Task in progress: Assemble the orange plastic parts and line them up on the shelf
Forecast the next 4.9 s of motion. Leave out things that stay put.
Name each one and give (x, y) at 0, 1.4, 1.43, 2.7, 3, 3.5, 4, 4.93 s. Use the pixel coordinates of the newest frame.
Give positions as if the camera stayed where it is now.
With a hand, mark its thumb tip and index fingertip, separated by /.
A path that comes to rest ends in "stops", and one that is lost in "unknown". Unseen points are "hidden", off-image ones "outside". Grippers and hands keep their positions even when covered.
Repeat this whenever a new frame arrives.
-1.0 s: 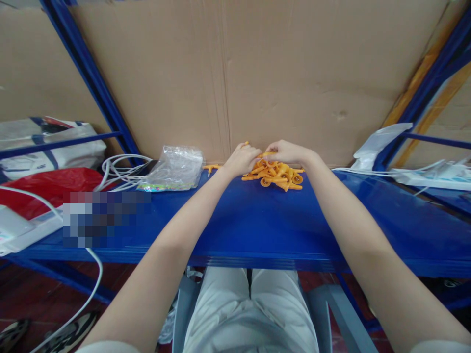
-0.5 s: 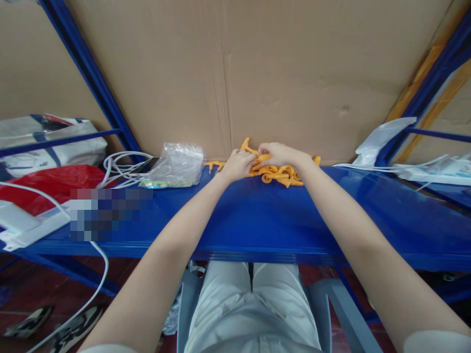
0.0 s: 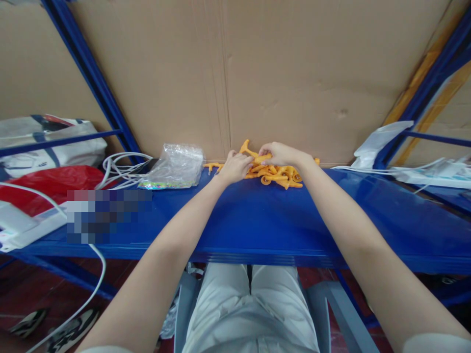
orange plastic flared sleeve: (264, 158) (265, 159) (265, 159) (314, 168) (313, 167) (308, 167) (307, 167) hidden
left hand: (250, 164)/(251, 165) (251, 165)/(256, 162) (251, 165)/(256, 162) (224, 167)/(228, 163) (225, 166)/(227, 163) (226, 173)/(226, 166) (227, 174)/(226, 169) (224, 171)/(225, 169)
right hand: (261, 163)/(257, 159) (265, 164)/(259, 160) (266, 164)/(259, 159) (312, 171)/(314, 171) (308, 172)/(312, 174) (310, 172)/(311, 173) (310, 172)/(309, 173) (297, 167)/(301, 174)

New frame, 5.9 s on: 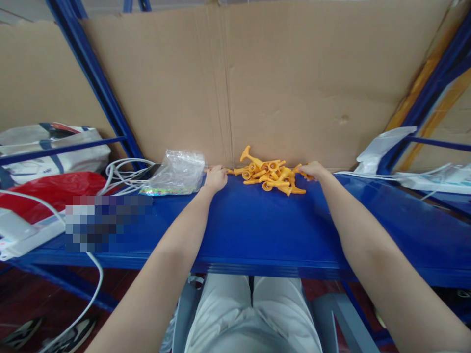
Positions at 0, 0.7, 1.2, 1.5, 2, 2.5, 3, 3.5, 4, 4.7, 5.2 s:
orange plastic flared sleeve: (298, 169) (264, 151) (260, 165) (261, 166) (264, 168) (265, 168) (264, 166) (262, 153) (260, 148) (325, 151) (320, 174)
orange T-handle corkscrew: hidden hidden hidden hidden hidden hidden hidden (247, 149) (240, 160) (226, 157) (220, 164)
left hand: (224, 174)/(228, 174) (241, 166)/(244, 157) (253, 169)/(257, 162) (253, 169)/(258, 166) (250, 171)/(255, 167) (251, 175)/(256, 169) (250, 174)/(256, 167) (249, 162)/(255, 158) (250, 158)/(252, 160) (227, 162)/(226, 162) (218, 168)/(221, 166)
right hand: (297, 172)/(298, 175) (272, 159)/(275, 161) (261, 168)/(265, 170) (263, 170)/(265, 171) (261, 171)/(266, 173) (263, 172)/(264, 171) (265, 170)/(262, 169) (268, 153)/(260, 151) (269, 144)/(259, 144) (316, 155)/(321, 153) (321, 178)/(321, 177)

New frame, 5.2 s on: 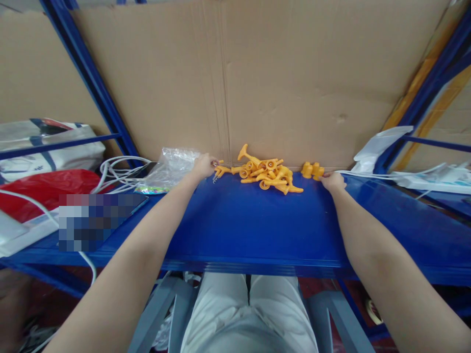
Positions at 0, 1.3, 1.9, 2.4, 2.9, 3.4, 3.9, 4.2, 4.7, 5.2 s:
orange plastic flared sleeve: (294, 189) (294, 189) (294, 189) (295, 190) (291, 140) (270, 158) (264, 166) (258, 171) stops
left hand: (216, 167)/(218, 165) (222, 176)/(221, 169) (236, 157)/(230, 145) (249, 178)/(254, 170) (256, 175)/(260, 165) (254, 175)/(257, 166) (247, 174)/(253, 169) (250, 173)/(249, 175) stops
right hand: (319, 177)/(319, 176) (316, 178)/(312, 180) (287, 177)/(290, 173) (288, 181)/(291, 179) (281, 152)/(284, 143) (253, 166)/(260, 163) (254, 169)/(262, 168) (256, 166)/(262, 169) (261, 171)/(262, 171) (262, 175)/(259, 168)

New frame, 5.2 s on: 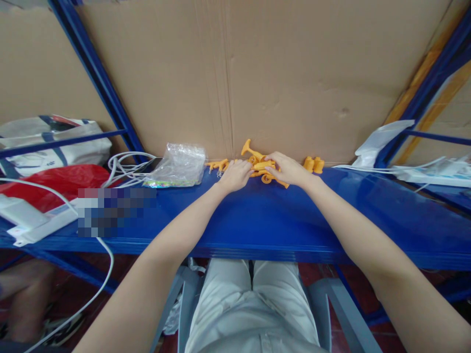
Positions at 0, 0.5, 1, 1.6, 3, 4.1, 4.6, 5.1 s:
orange plastic flared sleeve: (263, 166) (264, 164) (260, 166) (260, 165) (304, 169) (298, 163) stops
left hand: (252, 170)/(250, 172) (253, 169)/(250, 171) (251, 169)/(249, 170) (254, 168)/(252, 169) (251, 168)/(246, 174) (244, 166)/(240, 171) (240, 164)/(238, 169) (238, 165)/(240, 163)
right hand: (265, 169)/(262, 162) (268, 168)/(262, 162) (265, 168)/(254, 161) (268, 163)/(259, 161) (298, 171)/(300, 172) (290, 173)/(290, 169) (289, 170)/(290, 168) (291, 171)/(290, 173)

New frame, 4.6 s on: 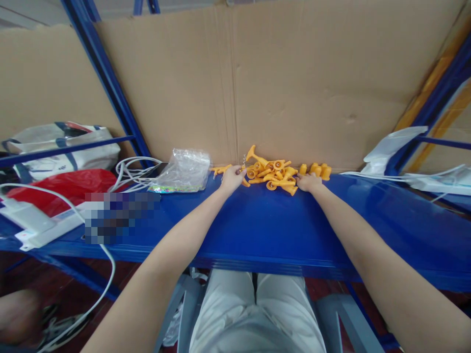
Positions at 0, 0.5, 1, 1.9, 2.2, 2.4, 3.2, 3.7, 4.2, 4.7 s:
orange plastic flared sleeve: hidden hidden hidden (243, 171) (243, 171) (243, 171) (243, 171) (243, 171) (243, 171) (245, 162)
orange T-handle corkscrew: (244, 177) (241, 174) (238, 162) (229, 170) (229, 170) (229, 170) (229, 170) (229, 168) hidden hidden
left hand: (245, 171)/(243, 175) (242, 171)/(245, 169) (240, 169)/(242, 166) (236, 181)/(234, 173) (236, 181)/(235, 174) (237, 181)/(234, 176) (235, 180)/(230, 175) (233, 178)/(232, 177) (240, 173)/(240, 172) (244, 172)/(248, 170)

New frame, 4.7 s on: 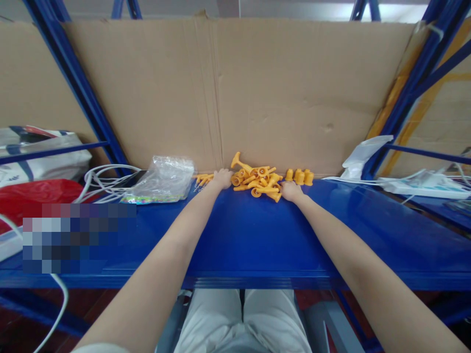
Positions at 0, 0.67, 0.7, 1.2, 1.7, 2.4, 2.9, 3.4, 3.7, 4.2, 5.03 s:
orange plastic flared sleeve: (231, 168) (232, 154) (232, 154) (235, 164) (238, 179) (247, 185) (249, 183) stops
left hand: (230, 179)/(234, 177) (235, 158)/(234, 153) (235, 157)/(233, 152) (239, 162)/(235, 151) (243, 183)/(239, 169) (246, 190)/(251, 180) (244, 187)/(249, 177) (242, 187)/(250, 177) (239, 183)/(244, 180) (240, 183)/(243, 182) (240, 186)/(242, 187)
right hand: (281, 185)/(279, 187) (280, 186)/(278, 187) (280, 186)/(278, 187) (280, 186)/(278, 188) (280, 186)/(279, 188) (279, 163)/(279, 164) (250, 186)/(251, 182) (252, 182)/(253, 183) (252, 179)/(259, 181) (253, 179)/(259, 180) (255, 184)/(257, 179)

